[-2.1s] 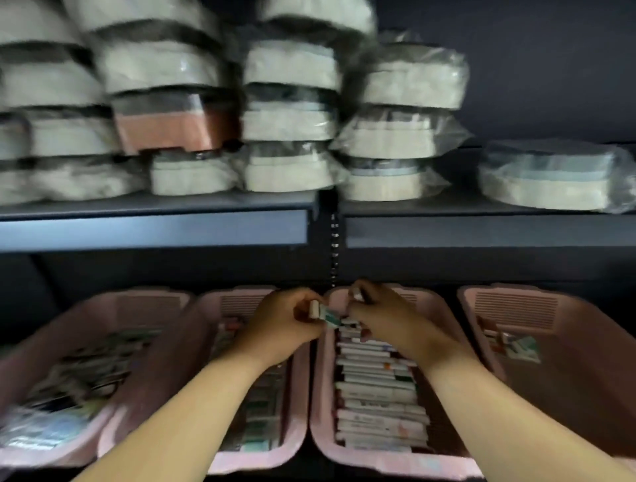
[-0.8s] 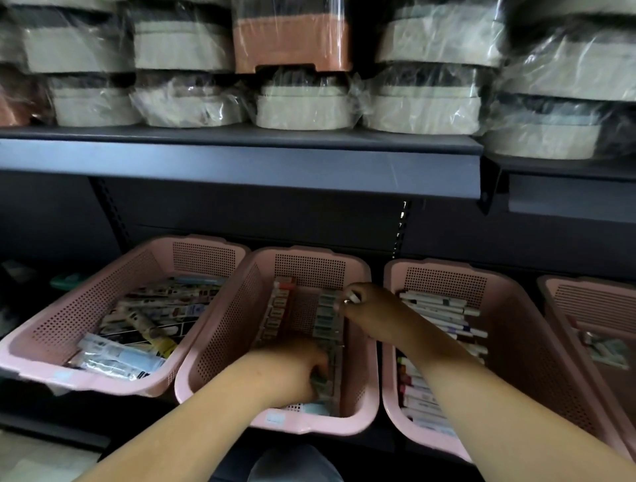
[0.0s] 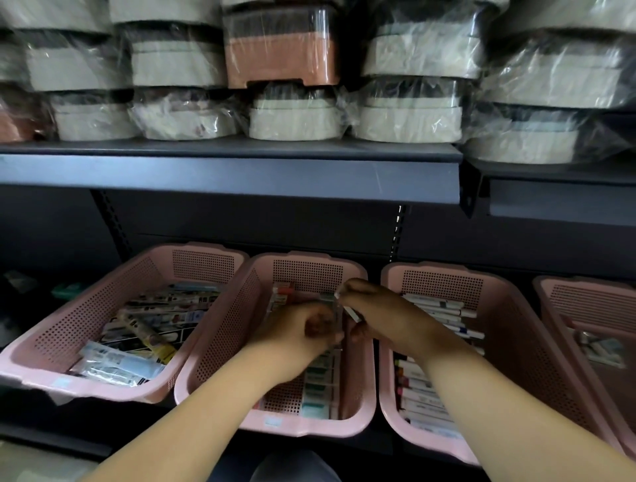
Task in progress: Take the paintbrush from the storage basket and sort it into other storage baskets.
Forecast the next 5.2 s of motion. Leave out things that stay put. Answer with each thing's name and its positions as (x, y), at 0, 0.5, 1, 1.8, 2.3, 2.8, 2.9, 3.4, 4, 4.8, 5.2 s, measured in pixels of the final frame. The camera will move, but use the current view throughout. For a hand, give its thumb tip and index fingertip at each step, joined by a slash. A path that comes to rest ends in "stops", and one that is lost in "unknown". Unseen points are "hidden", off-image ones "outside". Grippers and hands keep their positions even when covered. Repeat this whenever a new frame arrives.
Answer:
green and white eraser: (349, 310) (326, 307) (324, 404) (324, 409) (318, 409) stops
left hand: (346, 334)/(340, 326) (332, 323)/(327, 314) (322, 409)/(326, 394) (313, 408)/(320, 400) (360, 342)/(347, 344) (586, 346)/(580, 345) (621, 356)/(619, 356) (593, 351)/(588, 335) (587, 353)/(583, 332) (590, 352)/(586, 335) (600, 353)/(593, 341)
right hand: (335, 295)/(330, 301) (330, 307)/(326, 308) (329, 308)/(335, 317) (332, 310)/(337, 317) (373, 297)/(374, 300) (595, 337)/(601, 341) outside (621, 363)/(612, 322) (608, 367)/(596, 330) (613, 378)/(596, 357) (610, 364)/(593, 341)

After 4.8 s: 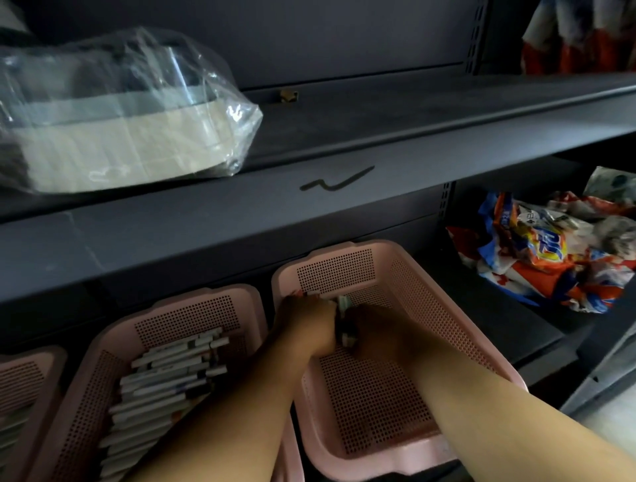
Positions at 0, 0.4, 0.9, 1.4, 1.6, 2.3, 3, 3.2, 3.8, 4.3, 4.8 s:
red and white eraser: hidden hidden hidden hidden hidden (216, 298) outside outside outside outside outside
green and white eraser: (344, 306) (345, 304) (348, 303) (351, 303) (337, 301) (257, 286) outside outside outside outside outside
left hand: (333, 326)/(333, 307) (337, 325)/(336, 312) (337, 329)/(339, 319) (342, 327)/(338, 324) (343, 324)/(341, 322) (236, 302)/(226, 277) outside outside outside outside outside
right hand: (351, 344)/(341, 327) (347, 331)/(337, 312) (355, 332)/(333, 315) (351, 328)/(333, 306) (359, 335)/(341, 318) (248, 294)/(245, 300) outside outside outside outside outside

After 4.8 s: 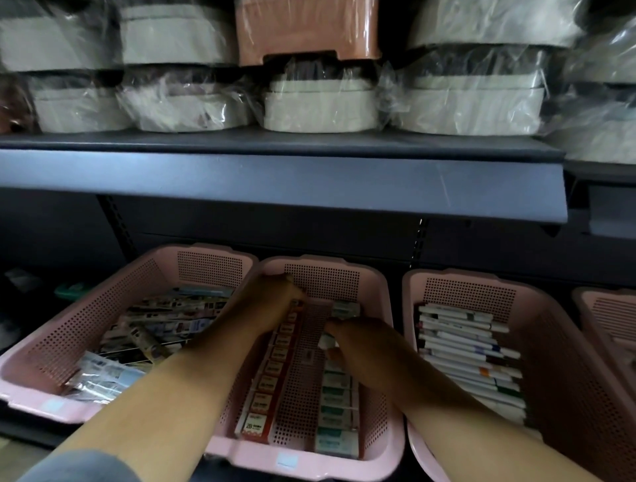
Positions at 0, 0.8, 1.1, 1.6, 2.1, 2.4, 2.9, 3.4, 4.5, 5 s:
green and white eraser: (327, 342) (333, 312) (329, 307) (337, 314) (343, 312) (348, 308) stops
left hand: (313, 294)/(320, 280) (316, 299)/(318, 299) (322, 301)/(320, 305) (340, 317)/(341, 302) (340, 321)/(341, 316) (343, 300)/(344, 300) (334, 292)/(333, 293) (334, 296)/(336, 294) (345, 301)/(344, 305) (345, 305)/(348, 304)
right hand: (324, 346)/(325, 335) (322, 323)/(329, 309) (325, 311)/(329, 308) (342, 302)/(344, 302) (372, 292)/(367, 293) (372, 292)/(367, 296) (375, 295)/(368, 299) (374, 296)/(366, 299) (389, 294)/(375, 288) (380, 292)/(373, 292)

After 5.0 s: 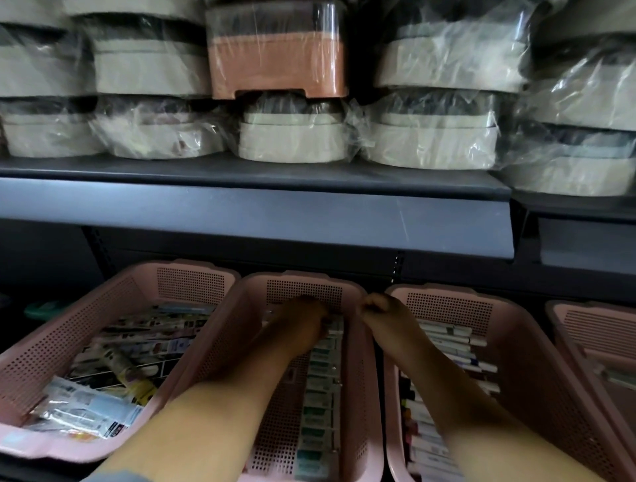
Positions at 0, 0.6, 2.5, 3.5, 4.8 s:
left hand: (328, 322)/(331, 321) (329, 319)/(334, 312) (621, 375)/(609, 365) (621, 376)/(618, 366) outside
right hand: (361, 309)/(354, 309) (360, 310)/(354, 310) outside (622, 398)/(603, 373) outside

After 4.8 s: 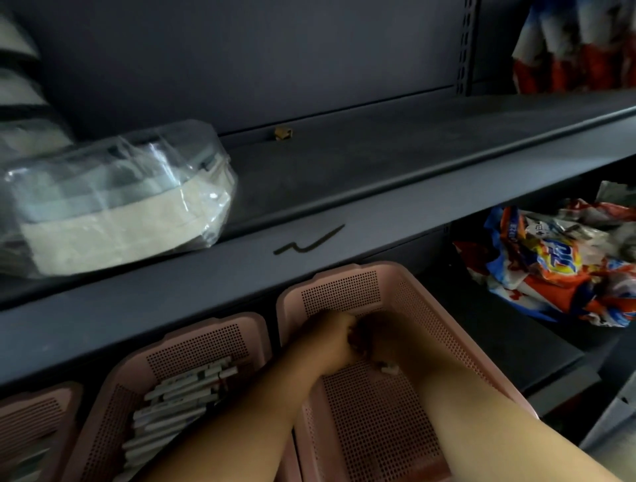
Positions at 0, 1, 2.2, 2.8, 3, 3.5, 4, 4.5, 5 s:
red and white eraser: hidden (288, 356) (60, 443) outside outside outside outside outside outside
red and white eraser: (388, 368) (339, 409) hidden outside outside outside outside outside outside
left hand: (364, 348)/(366, 337) (302, 361)/(292, 361) (106, 443)/(95, 437) outside outside outside outside outside outside
right hand: (366, 335)/(359, 324) (344, 351)/(343, 355) (36, 446)/(97, 438) outside outside outside outside outside outside

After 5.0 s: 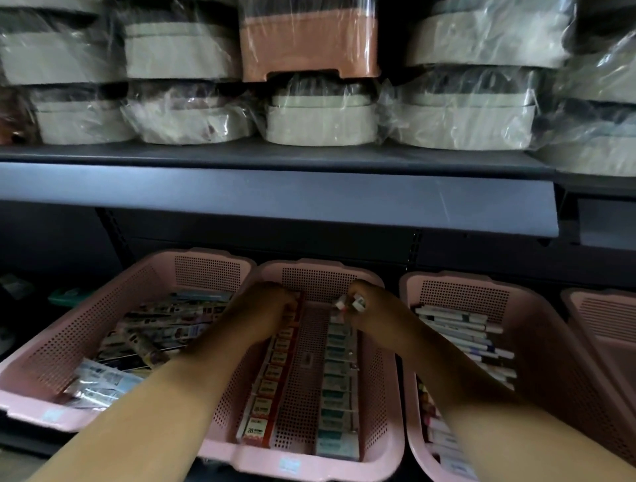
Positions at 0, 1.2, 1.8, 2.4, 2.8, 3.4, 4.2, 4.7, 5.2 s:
red and white eraser: (342, 303) (323, 305) (283, 321) (285, 323) hidden hidden hidden hidden hidden
green and white eraser: (358, 305) (347, 308) (352, 313) (352, 315) (351, 311) (341, 306) (339, 295) (349, 304) (364, 308)
green and white eraser: (361, 299) (349, 301) (353, 306) (354, 308) (355, 304) (364, 301) (368, 295) (370, 297) (377, 296)
left hand: (289, 311)/(292, 317) (325, 313)/(321, 296) (291, 322)/(293, 315) (288, 317)/(291, 314) (304, 320)/(303, 310) (347, 318)/(345, 307) (344, 309)/(341, 294) (346, 304)/(348, 305) (365, 322)/(374, 303)
right hand: (337, 313)/(344, 306) (326, 324)/(333, 308) (337, 318)/(341, 310) (337, 321)/(343, 312) (343, 326)/(351, 311) (343, 320)/(357, 307) (340, 308)/(340, 294) (351, 308)/(352, 304) (350, 320)/(348, 310)

